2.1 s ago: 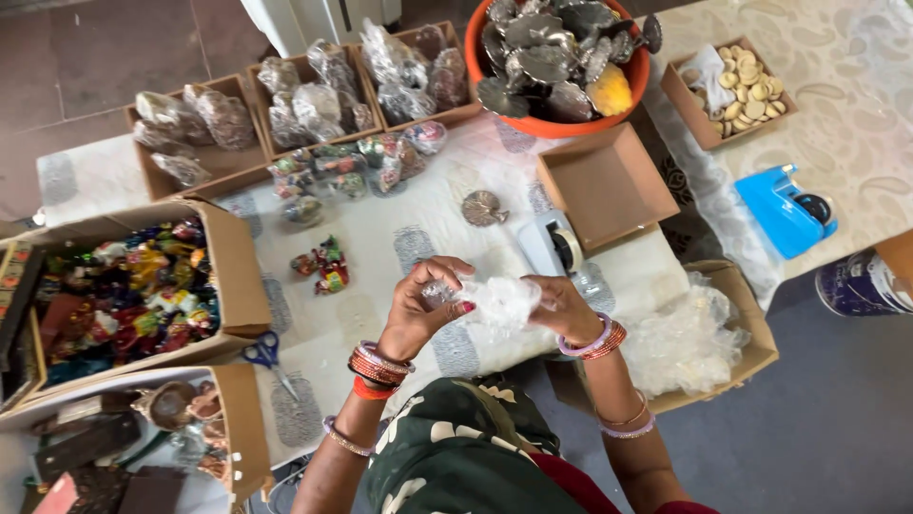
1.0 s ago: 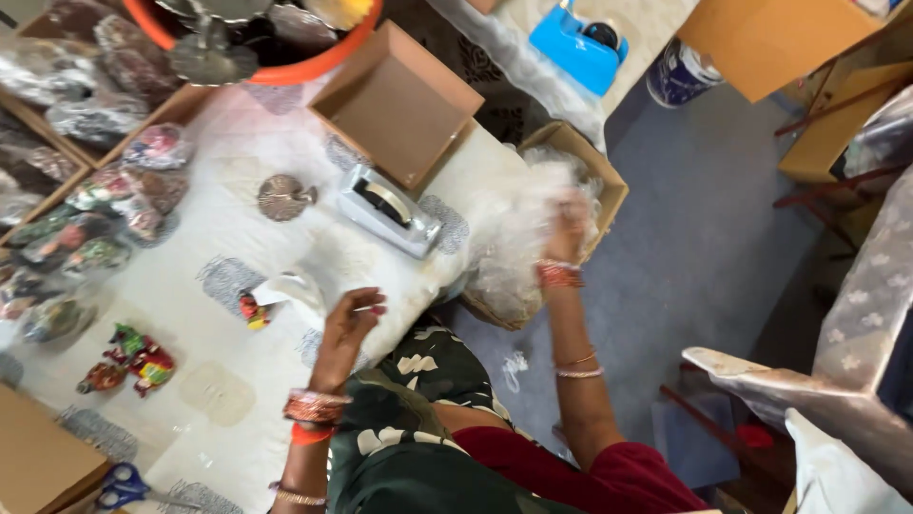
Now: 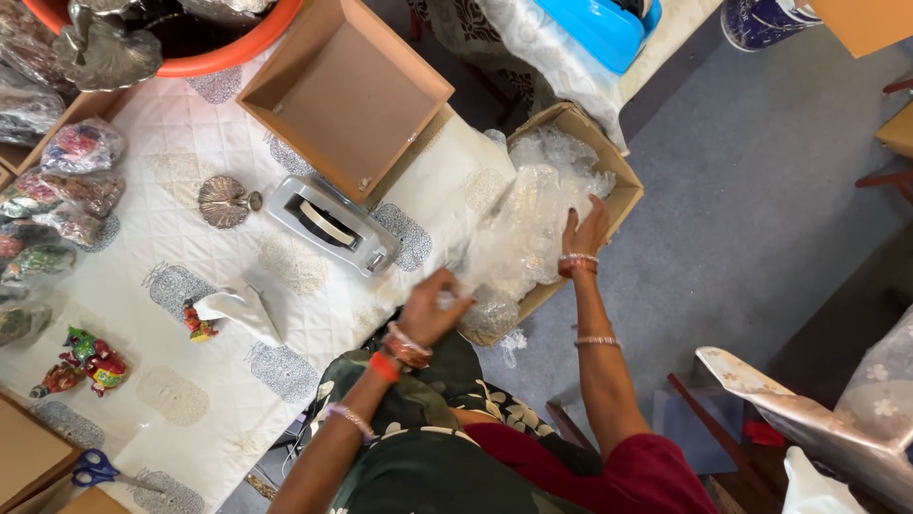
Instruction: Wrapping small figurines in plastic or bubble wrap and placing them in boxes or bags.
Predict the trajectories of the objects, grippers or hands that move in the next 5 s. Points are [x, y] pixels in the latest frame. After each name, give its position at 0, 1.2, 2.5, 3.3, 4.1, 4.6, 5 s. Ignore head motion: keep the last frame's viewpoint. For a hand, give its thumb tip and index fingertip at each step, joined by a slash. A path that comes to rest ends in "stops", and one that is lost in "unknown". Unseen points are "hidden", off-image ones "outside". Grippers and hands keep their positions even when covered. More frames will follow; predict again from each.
clear bubble wrap sheet: [474, 274] [273, 380] [185, 440] [171, 507] [214, 482] [215, 479] [227, 456]
left hand: [472, 305]/[458, 295] [209, 421]/[191, 385] [101, 435]/[104, 423] [105, 454]/[94, 441] [188, 420]/[179, 405] [172, 426]/[158, 414] [175, 426]/[157, 420]
right hand: [569, 211]/[588, 195] [281, 297]/[285, 305] [184, 370]/[160, 335] [152, 436]/[114, 452] [195, 417]/[165, 404] [188, 392]/[186, 388] [209, 357]/[208, 348]

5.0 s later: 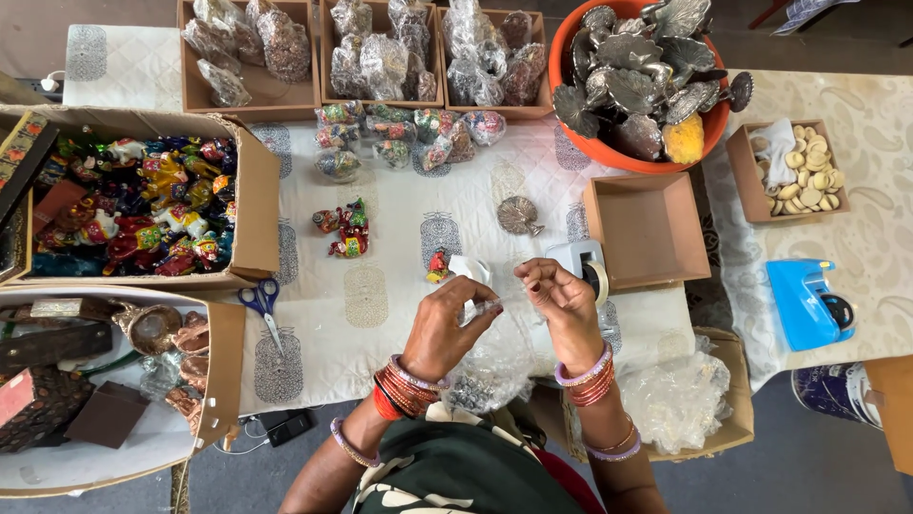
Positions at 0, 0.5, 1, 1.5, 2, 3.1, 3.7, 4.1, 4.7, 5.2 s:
clear bubble wrap sheet: [489, 357] [502, 324] [479, 329] [479, 309] [488, 294] [499, 307] [475, 308] [467, 319] [458, 304] [460, 303]
small colorful figurine: [438, 266] [438, 266] [438, 266] [438, 266] [438, 266] [408, 267] [390, 263] [448, 295] [458, 302] [465, 300]
left hand: [496, 312]/[490, 300] [470, 324]/[494, 318] [451, 287]/[445, 278] [446, 277]/[455, 266] [445, 263]/[454, 242] [400, 274]/[411, 264] [391, 247]/[383, 251] [415, 252]/[469, 262] [420, 306]/[470, 285] [437, 292]/[469, 291]
right hand: [528, 290]/[530, 284] [535, 277]/[533, 271] [572, 263]/[565, 253] [570, 275]/[534, 257] [548, 246]/[524, 248] [506, 256]/[481, 273] [492, 255]/[467, 278] [493, 249]/[473, 256] [535, 237]/[523, 251] [545, 242]/[526, 238]

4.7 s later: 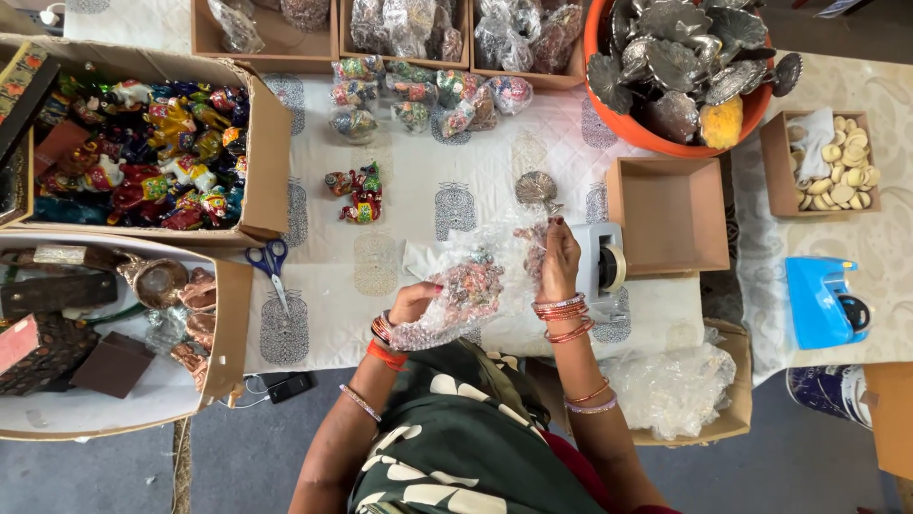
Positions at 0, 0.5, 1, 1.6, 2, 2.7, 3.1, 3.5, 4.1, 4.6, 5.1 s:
clear bubble wrap sheet: [471, 286] [472, 284] [468, 285] [477, 292] [471, 305] [492, 297] [501, 311] [505, 310] [498, 319] [506, 315] [497, 321]
small colorful figurine: [471, 283] [480, 280] [483, 276] [499, 292] [499, 303] [507, 289] [512, 300] [504, 300] [506, 309] [518, 304] [507, 312]
left hand: [433, 287]/[485, 267] [449, 272]/[482, 272] [454, 271]/[483, 262] [459, 272]/[471, 266] [465, 251]/[469, 233] [503, 320]/[494, 266] [503, 334]/[505, 283] [488, 334]/[497, 282] [499, 337]/[511, 279] [504, 335]/[490, 262] [491, 346]/[506, 267]
right hand: [556, 221]/[542, 235] [566, 227]/[546, 221] [531, 294]/[527, 235] [553, 297]/[515, 262] [518, 284]/[512, 264] [561, 273]/[541, 245] [532, 258]/[482, 251] [583, 252]/[555, 244] [521, 251]/[502, 263] [504, 281]/[489, 255] [477, 296]/[481, 244]

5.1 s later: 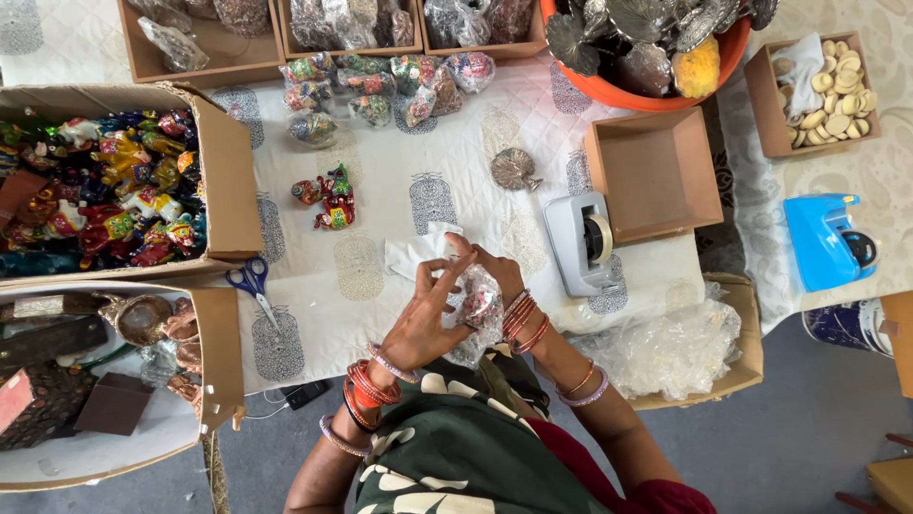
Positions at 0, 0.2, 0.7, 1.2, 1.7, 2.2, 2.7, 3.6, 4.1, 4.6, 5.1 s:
clear bubble wrap sheet: [475, 307] [474, 307] [455, 277] [439, 256] [440, 252] [441, 248] [433, 242] [464, 257] [485, 268] [481, 271] [470, 275]
small colorful figurine: [478, 300] [477, 301] [451, 265] [436, 249] [437, 243] [439, 242] [433, 239] [466, 257] [486, 268] [487, 270] [479, 276]
left hand: [470, 334]/[474, 252] [466, 332]/[478, 257] [458, 295]/[432, 253] [434, 268]/[422, 243] [429, 259]/[420, 237] [433, 261]/[412, 231] [438, 273]/[402, 224] [458, 289]/[451, 253] [474, 309]/[469, 282] [454, 303]/[461, 267] [434, 283]/[425, 253]
right hand: [455, 283]/[450, 230] [452, 282]/[451, 236] [503, 227]/[486, 220] [499, 291]/[459, 264] [507, 281]/[483, 252] [519, 286]/[500, 243] [525, 281]/[514, 238] [527, 271]/[498, 231] [486, 278]/[499, 226] [509, 245]/[500, 229] [497, 253]/[497, 230]

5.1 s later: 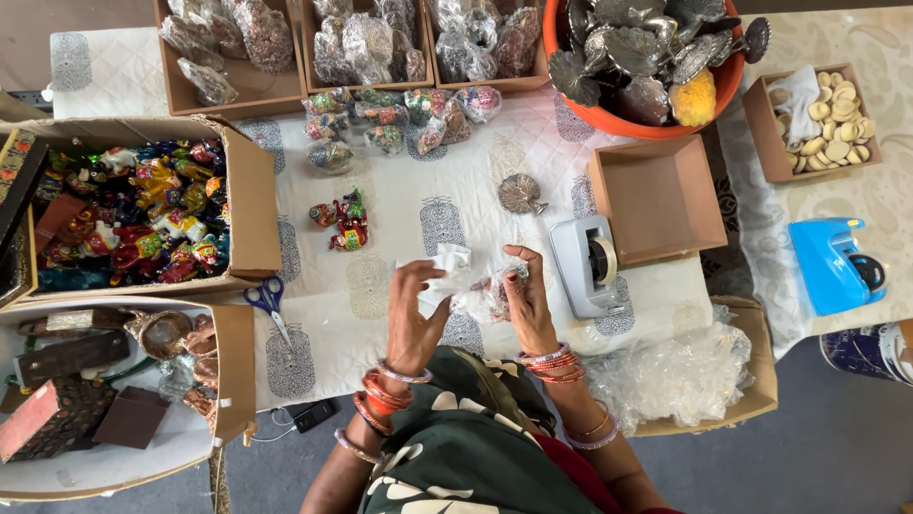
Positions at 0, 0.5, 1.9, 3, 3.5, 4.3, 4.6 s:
clear bubble wrap sheet: [482, 293] [476, 289] [471, 307] [480, 289] [466, 286] [459, 275] [457, 274]
small colorful figurine: [491, 294] [483, 290] [470, 304] [480, 289] [467, 287] [458, 273] [452, 273]
left hand: [448, 300]/[439, 271] [467, 320]/[463, 278] [456, 280]/[478, 273] [475, 297]/[485, 275] [466, 298]/[454, 260] [466, 302]/[449, 253] [467, 297]/[444, 246]
right hand: [508, 272]/[508, 251] [504, 281]/[520, 251] [450, 348]/[484, 311] [539, 259]/[518, 225] [543, 262]/[514, 243] [486, 331]/[503, 270] [506, 337]/[511, 277]

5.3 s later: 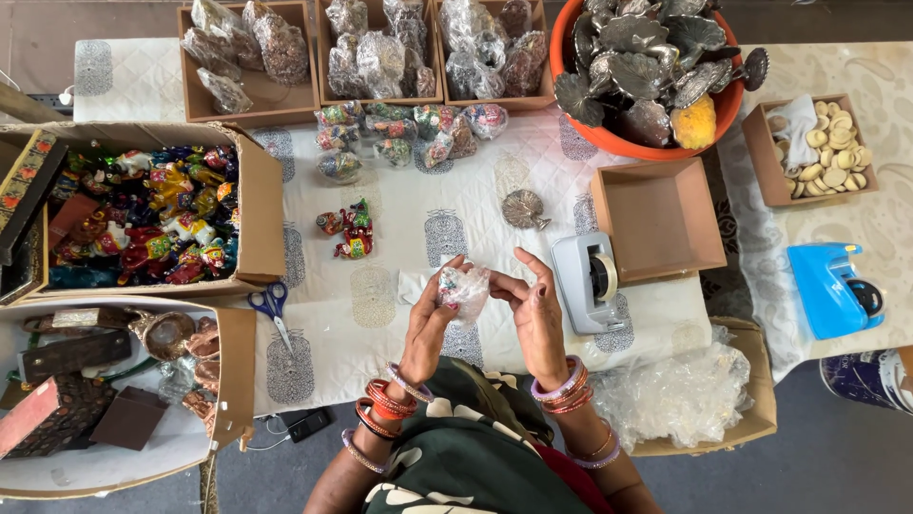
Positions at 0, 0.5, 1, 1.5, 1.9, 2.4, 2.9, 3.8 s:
clear bubble wrap sheet: [462, 291] [466, 289] [465, 291] [481, 304] [468, 295] [468, 297] [461, 331] [474, 332]
small colorful figurine: [456, 290] [463, 288] [462, 290] [480, 303] [466, 292] [466, 293] [464, 326] [472, 329]
left hand: [451, 312]/[459, 259] [460, 311]/[462, 258] [460, 310]/[460, 266] [483, 314]/[478, 279] [469, 306]/[461, 281] [464, 304]/[459, 281] [450, 312]/[484, 313] [487, 357]/[497, 328]
right hand: [541, 288]/[519, 251] [511, 320]/[517, 265] [496, 316]/[506, 279] [506, 307]/[508, 284] [486, 316]/[506, 266] [489, 300]/[489, 271] [508, 284]/[501, 280] [501, 300]/[498, 295]

